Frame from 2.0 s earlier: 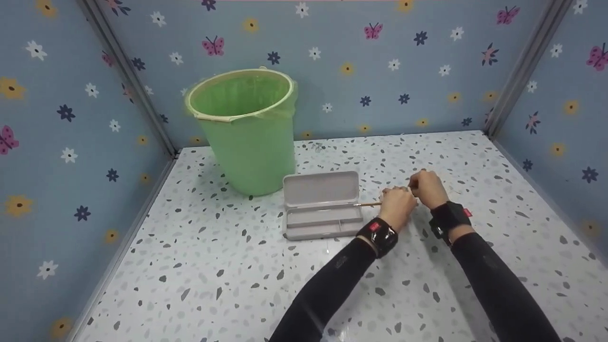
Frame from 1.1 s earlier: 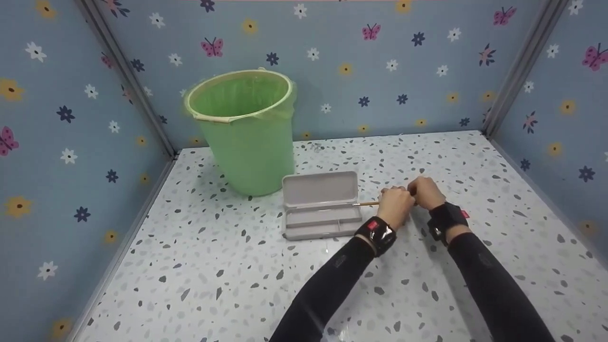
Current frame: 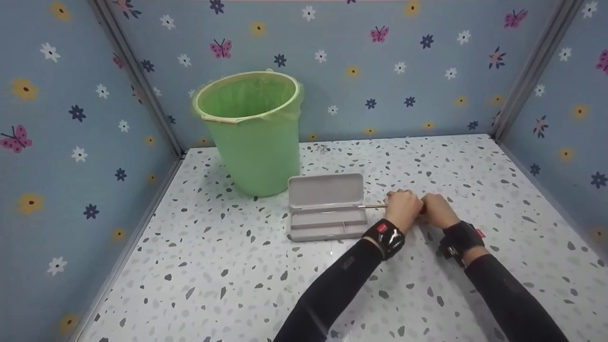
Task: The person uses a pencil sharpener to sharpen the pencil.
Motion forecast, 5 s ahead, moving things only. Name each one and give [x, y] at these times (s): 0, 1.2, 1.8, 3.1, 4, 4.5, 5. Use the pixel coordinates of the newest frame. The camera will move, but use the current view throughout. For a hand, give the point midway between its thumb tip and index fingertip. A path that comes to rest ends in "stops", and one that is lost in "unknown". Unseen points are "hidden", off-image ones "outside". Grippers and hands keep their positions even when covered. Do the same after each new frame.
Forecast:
right hand: [410, 211] [417, 216] [419, 203] [411, 205] [417, 219] [417, 212] [418, 197]

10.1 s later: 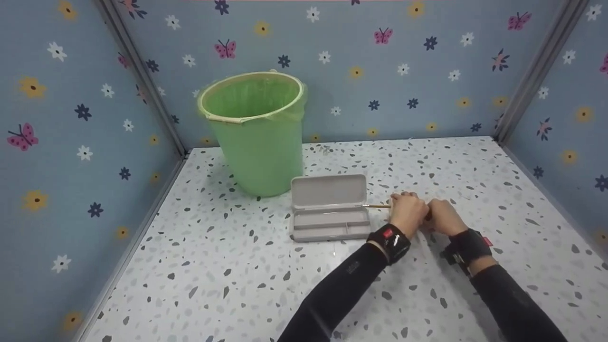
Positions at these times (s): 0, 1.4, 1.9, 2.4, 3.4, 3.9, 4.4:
right hand: [416, 218] [421, 207] [422, 201] [421, 193] [416, 209] [418, 219] [421, 212]

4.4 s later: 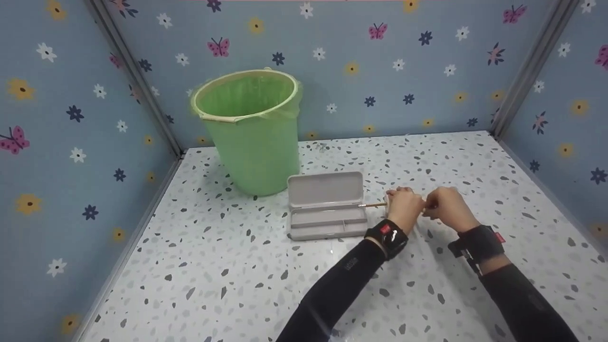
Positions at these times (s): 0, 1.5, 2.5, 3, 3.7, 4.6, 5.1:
right hand: [418, 208] [412, 192] [415, 215] [419, 206] [416, 183] [410, 196] [414, 208]

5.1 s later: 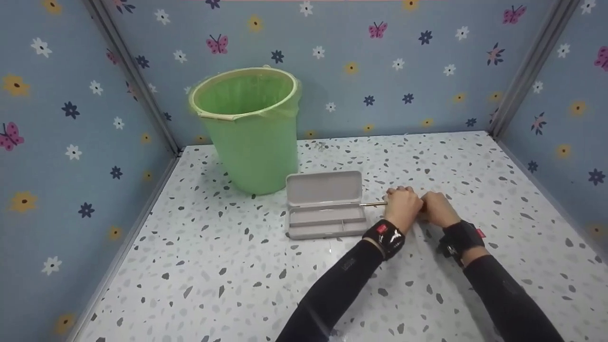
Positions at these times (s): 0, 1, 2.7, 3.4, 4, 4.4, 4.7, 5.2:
right hand: [412, 208] [418, 194] unknown

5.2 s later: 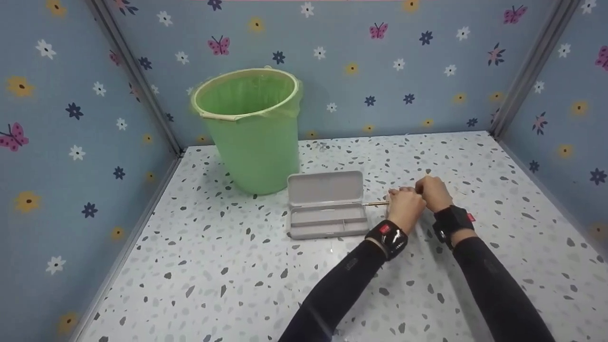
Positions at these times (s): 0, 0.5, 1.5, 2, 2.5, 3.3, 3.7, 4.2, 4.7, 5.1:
right hand: [411, 189] [413, 206] [421, 206] [417, 187] [412, 183] [414, 205] [416, 210] [420, 206] [417, 187] [415, 181]

